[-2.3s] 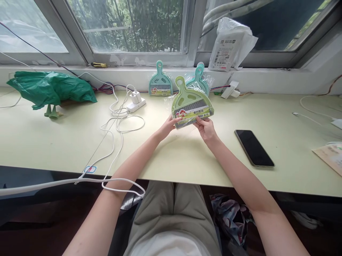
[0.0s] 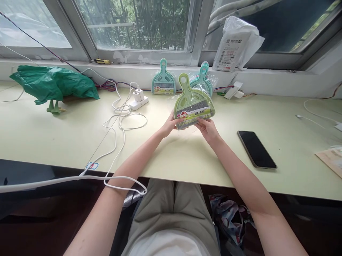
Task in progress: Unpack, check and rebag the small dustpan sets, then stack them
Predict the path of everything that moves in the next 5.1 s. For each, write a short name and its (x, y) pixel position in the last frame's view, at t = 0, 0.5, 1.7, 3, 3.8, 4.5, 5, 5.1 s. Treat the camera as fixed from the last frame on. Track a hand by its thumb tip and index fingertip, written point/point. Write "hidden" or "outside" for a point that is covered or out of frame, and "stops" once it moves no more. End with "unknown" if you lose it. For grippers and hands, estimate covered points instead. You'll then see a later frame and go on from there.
green dustpan set in clear bag: (193, 105) (186, 105) (182, 113) (188, 112) (189, 109) (186, 110) (173, 104) (168, 100)
left hand: (184, 120)/(182, 110) (177, 116)/(176, 109) (174, 119)/(176, 114) (173, 109)/(181, 117) (176, 117)/(175, 112) (170, 117)/(171, 114) (157, 117)/(157, 105) (156, 117)/(151, 103)
right hand: (197, 118)/(198, 116) (192, 121)/(191, 119) (196, 121)/(197, 122) (201, 117)/(200, 116) (194, 121)/(201, 111) (194, 120)/(196, 120) (184, 113)/(184, 114) (179, 108)/(179, 109)

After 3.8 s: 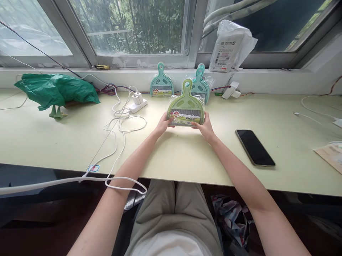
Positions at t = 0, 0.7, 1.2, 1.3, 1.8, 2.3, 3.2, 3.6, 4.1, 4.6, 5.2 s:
green dustpan set in clear bag: (186, 110) (184, 111) (172, 106) (167, 102) (161, 89) (161, 87) stops
teal dustpan: (199, 87) (199, 87) (199, 87) (199, 87) (199, 87) (199, 87) (195, 89) (195, 90) (193, 92) (183, 108) (182, 119)
teal hand brush: (199, 86) (199, 86) (199, 86) (199, 86) (199, 86) (199, 86) (195, 87) (196, 89) (194, 90) (183, 106) (182, 116)
clear plastic bag: (200, 90) (200, 90) (200, 90) (200, 90) (200, 90) (200, 90) (194, 91) (195, 93) (193, 94) (183, 111) (183, 122)
printed paper label card: (194, 100) (194, 100) (194, 100) (194, 100) (194, 100) (194, 100) (191, 100) (193, 101) (191, 103) (183, 117) (183, 128)
left hand: (175, 118)/(173, 114) (169, 119)/(170, 116) (157, 119)/(156, 107) (155, 119)/(150, 106) (148, 115)/(152, 111) (150, 114)/(155, 112) (151, 114)/(156, 113) (152, 114)/(157, 114) (153, 114)/(158, 114) (168, 114)/(165, 109) (173, 122)/(176, 117)
right hand: (192, 121)/(199, 112) (192, 121)/(194, 120) (182, 114)/(182, 115) (178, 109)/(178, 110) (169, 98)/(171, 96) (170, 95)/(173, 91) (202, 100)/(208, 95) (202, 104)/(207, 103) (201, 106)/(202, 104) (195, 116)/(193, 114) (197, 126)/(196, 117)

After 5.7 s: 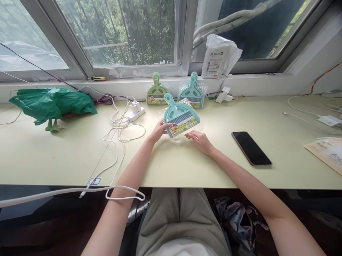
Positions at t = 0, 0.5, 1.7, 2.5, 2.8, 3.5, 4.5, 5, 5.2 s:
teal dustpan: (181, 118) (187, 121) (196, 121) (192, 123) (189, 124) (177, 123) (188, 131) (189, 134) (190, 134)
teal hand brush: (179, 116) (185, 119) (193, 120) (189, 121) (187, 122) (176, 121) (187, 130) (184, 133) (186, 133)
clear plastic bag: (182, 123) (190, 127) (131, 107) (142, 134) stops
printed paper label card: (183, 126) (191, 129) (200, 127) (196, 128) (196, 130) (195, 152) (210, 125) (230, 136) (230, 136)
left hand: (172, 124)/(172, 120) (178, 131)/(181, 124) (127, 119)/(126, 114) (182, 127)/(183, 127) (179, 127)/(179, 127) (164, 120)/(167, 121) (177, 124)/(179, 128) (176, 123)/(181, 126) (179, 124)/(182, 129)
right hand: (189, 134)/(185, 137) (196, 127)/(201, 125) (204, 126)/(206, 123) (201, 127)/(202, 124) (200, 128)/(198, 127) (197, 128)/(193, 129) (216, 124)/(209, 120) (189, 123)/(188, 128) (191, 124)/(189, 129)

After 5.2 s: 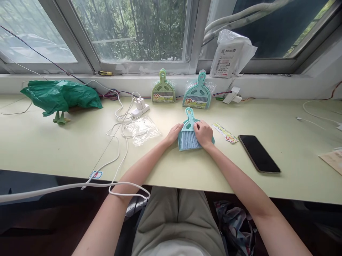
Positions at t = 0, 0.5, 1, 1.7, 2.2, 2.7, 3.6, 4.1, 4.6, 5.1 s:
teal dustpan: (194, 134) (184, 129) (178, 132) (178, 133) (178, 133) (178, 133) (178, 133) (179, 133) (197, 137) (199, 138)
teal hand brush: (190, 133) (199, 135) (207, 137) (207, 137) (207, 137) (206, 137) (206, 137) (196, 140) (191, 143) (196, 141)
left hand: (184, 123)/(186, 129) (173, 120)/(172, 128) (168, 126)/(169, 126) (166, 120)/(169, 122) (166, 117)/(169, 118) (166, 118)/(169, 120) (168, 124)/(169, 125) (169, 125)/(167, 128) (184, 133)/(180, 138) (177, 132)/(184, 128)

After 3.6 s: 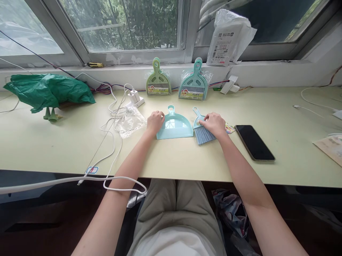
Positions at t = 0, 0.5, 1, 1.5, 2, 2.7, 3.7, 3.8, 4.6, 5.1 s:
teal dustpan: (174, 126) (175, 126) (193, 130) stops
teal hand brush: (202, 129) (192, 132) (188, 135) (192, 133) stops
left hand: (164, 117)/(165, 119) (165, 118)/(162, 122) (180, 126)/(176, 131) (173, 124)/(180, 121) (174, 125)/(180, 124) (176, 127)/(181, 126) stops
right hand: (201, 121)/(204, 122) (190, 123)/(193, 123) (186, 126)/(188, 126) stops

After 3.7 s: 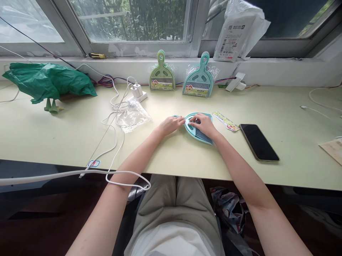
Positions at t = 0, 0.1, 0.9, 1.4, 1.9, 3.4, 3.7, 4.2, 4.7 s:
teal dustpan: (199, 127) (199, 127) (199, 126) (198, 126) (192, 129) (178, 112) (179, 112) (181, 112) (188, 115)
teal hand brush: (196, 129) (196, 129) (197, 129) (196, 128) (190, 128) (177, 110) (178, 110) (180, 111) (187, 112)
printed paper label card: (226, 122) (226, 122) (226, 122) (226, 122) (226, 122) (212, 130) (207, 133) (195, 138) (191, 123)
left hand: (179, 123)/(183, 123) (179, 123)/(183, 123) (179, 123)/(182, 124) (179, 123)/(183, 123) (180, 118)/(182, 118) (173, 111)/(171, 108) (174, 111)/(171, 110) (176, 112)/(173, 109) (185, 119)/(181, 112)
right hand: (188, 123)/(190, 123) (189, 123)/(190, 123) (189, 123)/(191, 124) (189, 124)/(190, 123) (194, 117)/(195, 110) (204, 120)/(205, 115) (204, 121)/(206, 120) (194, 125)/(196, 125) (198, 113)/(201, 113)

